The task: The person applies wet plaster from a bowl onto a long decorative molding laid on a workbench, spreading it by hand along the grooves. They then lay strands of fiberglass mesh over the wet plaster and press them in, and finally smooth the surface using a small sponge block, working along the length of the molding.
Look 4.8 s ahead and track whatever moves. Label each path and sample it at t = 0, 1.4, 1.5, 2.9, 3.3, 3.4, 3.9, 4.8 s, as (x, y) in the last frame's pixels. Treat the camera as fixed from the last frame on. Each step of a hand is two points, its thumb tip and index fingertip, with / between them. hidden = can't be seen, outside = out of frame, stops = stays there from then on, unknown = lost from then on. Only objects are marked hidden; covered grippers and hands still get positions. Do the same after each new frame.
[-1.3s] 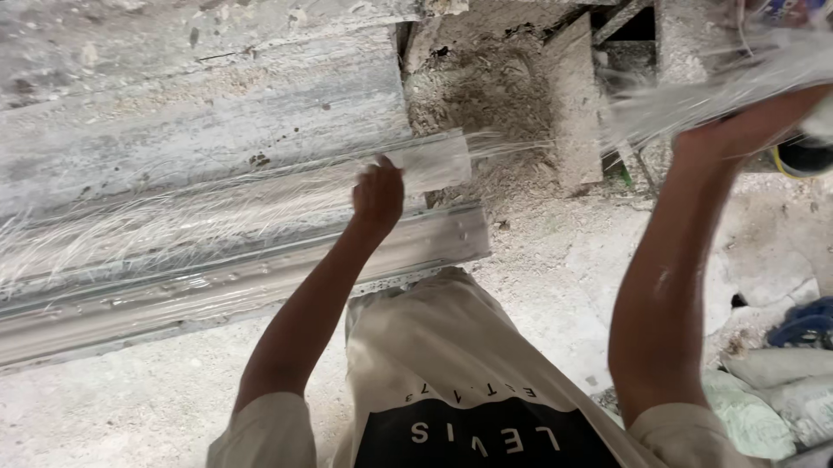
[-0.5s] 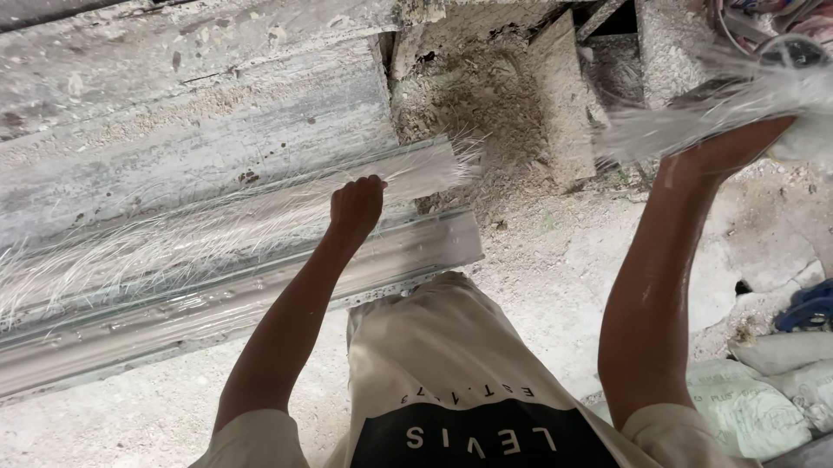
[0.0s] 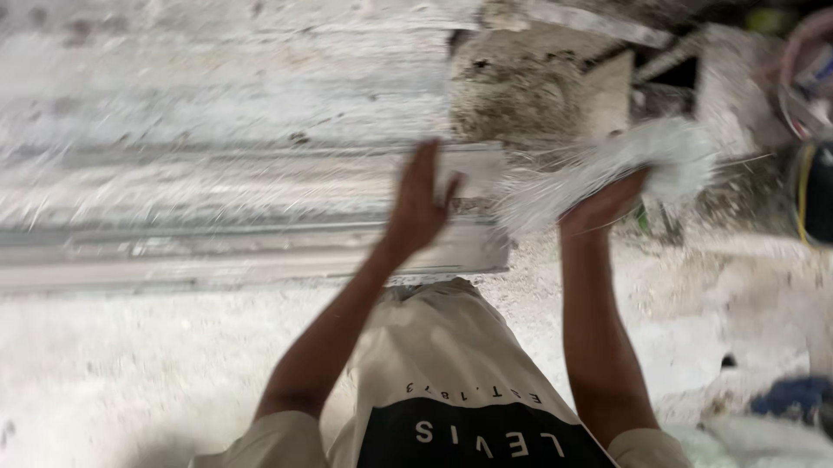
bundle of white fiberglass strands: (618, 162) outside outside outside outside outside outside outside
left hand: (458, 182)/(439, 145) outside outside outside outside outside outside outside
right hand: (609, 168)/(644, 144) outside outside outside outside outside outside outside

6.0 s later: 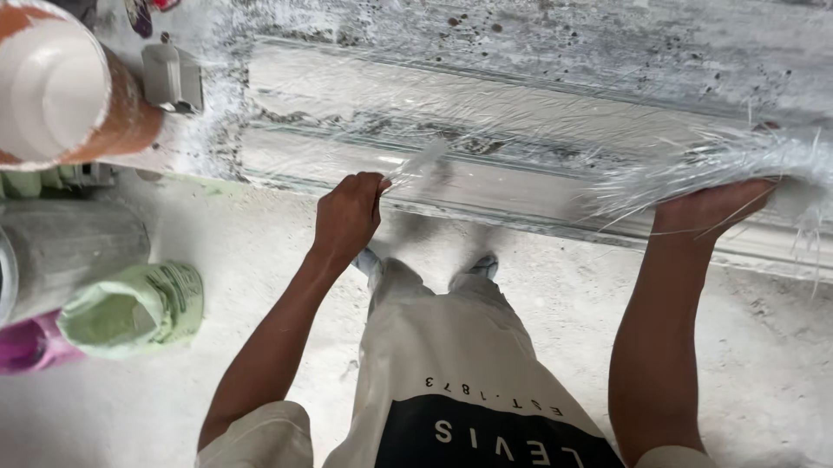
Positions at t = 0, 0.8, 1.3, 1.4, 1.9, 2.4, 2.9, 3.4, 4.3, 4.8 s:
bundle of white fiberglass strands: (722, 165) (764, 203) (690, 189) (662, 187) (578, 189) (644, 220) outside outside (827, 259) outside
left hand: (385, 183)/(380, 182) (375, 186)/(372, 176) (328, 183)/(327, 168) (319, 181)/(315, 166) (454, 225)/(458, 221) (477, 220)/(469, 186) (504, 202)/(478, 179) (529, 216)/(522, 201) (709, 279)/(708, 265) (776, 267)/(758, 245)
right hand: (774, 163)/(760, 123) (740, 192)/(823, 185) (719, 175)/(721, 143) (693, 171)/(698, 139) (607, 173)/(619, 146) (690, 218)/(682, 182) outside outside outside outside

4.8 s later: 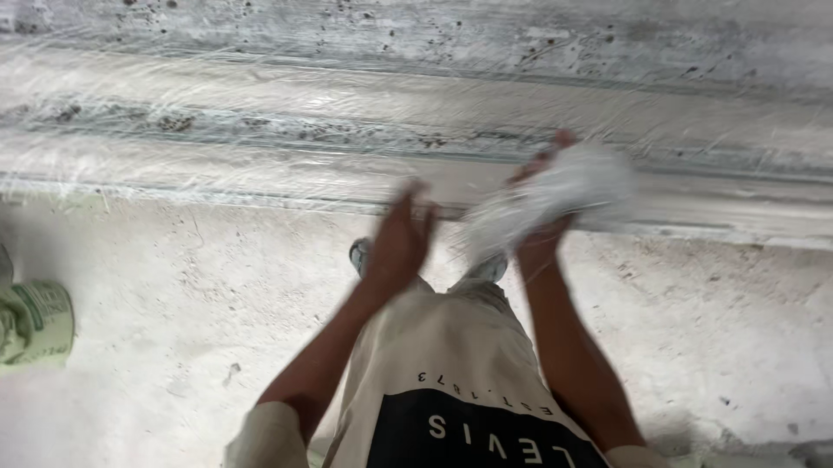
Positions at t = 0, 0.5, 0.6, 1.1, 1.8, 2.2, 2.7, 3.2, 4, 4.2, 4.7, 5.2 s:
bundle of white fiberglass strands: (553, 195) (702, 167) (611, 199) (761, 213) (737, 217) outside outside outside outside outside outside outside
left hand: (427, 210)/(416, 190) (405, 189)/(392, 175) (496, 219)/(486, 195) (464, 194)/(451, 170) (627, 249)/(627, 227) (536, 200)/(510, 192) (623, 213)/(624, 212) (691, 243)/(696, 244) (676, 208)/(665, 197) (795, 252)/(771, 221) (770, 222)/(742, 195) (813, 220)/(788, 219)
right hand: (599, 175)/(583, 134) (746, 156)/(737, 110) (668, 176)/(658, 133) (796, 203)/(781, 149) (780, 198)/(758, 162) outside outside outside outside outside outside outside

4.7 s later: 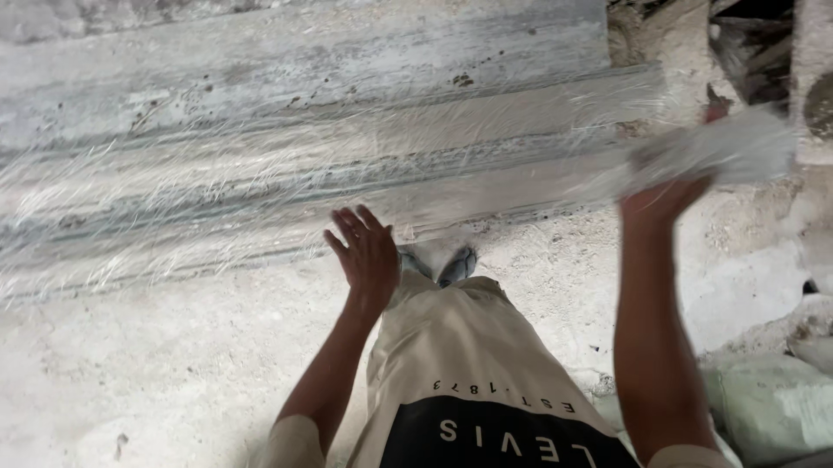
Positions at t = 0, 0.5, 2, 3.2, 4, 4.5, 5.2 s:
bundle of white fiberglass strands: (696, 149) (759, 147) (768, 163) outside (654, 149) (690, 88) (327, 152)
left hand: (401, 223)/(372, 204) (455, 208)/(445, 209) (686, 195)/(671, 187) (604, 166)/(591, 171) (539, 186)/(513, 168) (339, 222)/(340, 220) (155, 246)/(123, 228)
right hand: (725, 132)/(688, 105) (806, 138)/(787, 105) (795, 142)/(771, 115) outside (650, 129)/(621, 103) (707, 47)/(699, 26) (298, 112)/(282, 104)

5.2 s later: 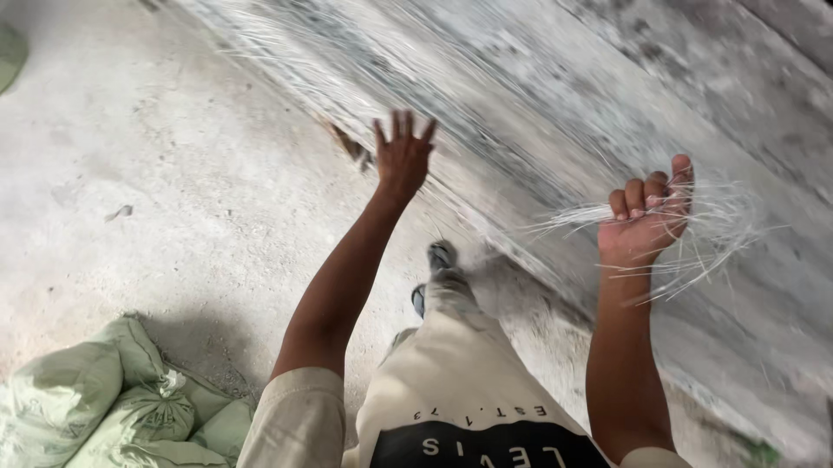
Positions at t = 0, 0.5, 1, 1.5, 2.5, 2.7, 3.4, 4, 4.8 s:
bundle of white fiberglass strands: (664, 214) (451, 22) outside outside outside outside hidden hidden hidden
left hand: (428, 143)/(428, 112) (285, 45)/(288, 50) outside outside outside outside outside outside outside
right hand: (683, 175)/(677, 161) outside outside outside outside outside outside outside outside

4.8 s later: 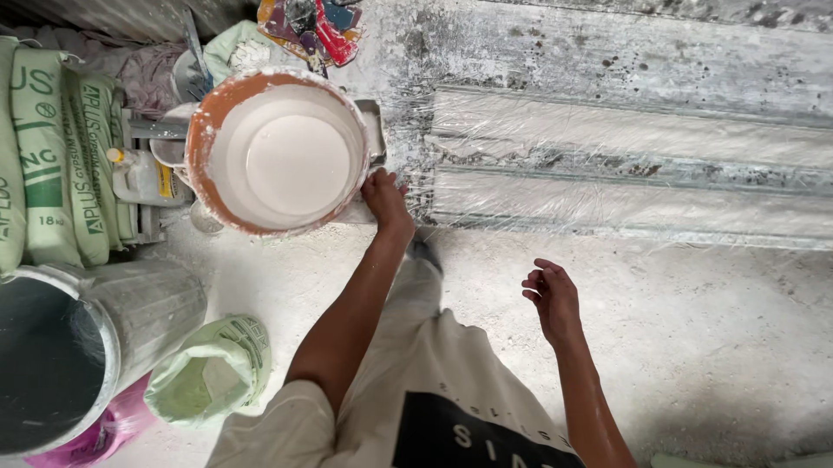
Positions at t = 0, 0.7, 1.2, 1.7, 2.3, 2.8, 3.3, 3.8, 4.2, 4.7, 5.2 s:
small gray rectangular plastic scoop: (371, 130) (392, 93) (420, 73) (298, 150) (291, 157) (297, 108) (451, 84) (442, 102) (463, 104) (613, 112) outside
left hand: (378, 164)/(378, 164) (376, 129)/(364, 121) (373, 118)/(370, 101) (285, 180)/(261, 170) (301, 167)/(286, 156) (282, 146)/(269, 119) (419, 100)/(416, 84) (417, 109)/(412, 96) (436, 109)/(427, 94) (569, 108)/(561, 88) (793, 123)/(787, 103)
right hand: (547, 270)/(536, 263) (562, 187)/(550, 184) (515, 135)/(503, 132) (516, 160)/(502, 161) (518, 181)/(506, 179) (542, 179)/(530, 174) (616, 223)/(608, 213) (626, 236)/(619, 227) (633, 238)/(624, 230) (716, 266)/(710, 256) outside

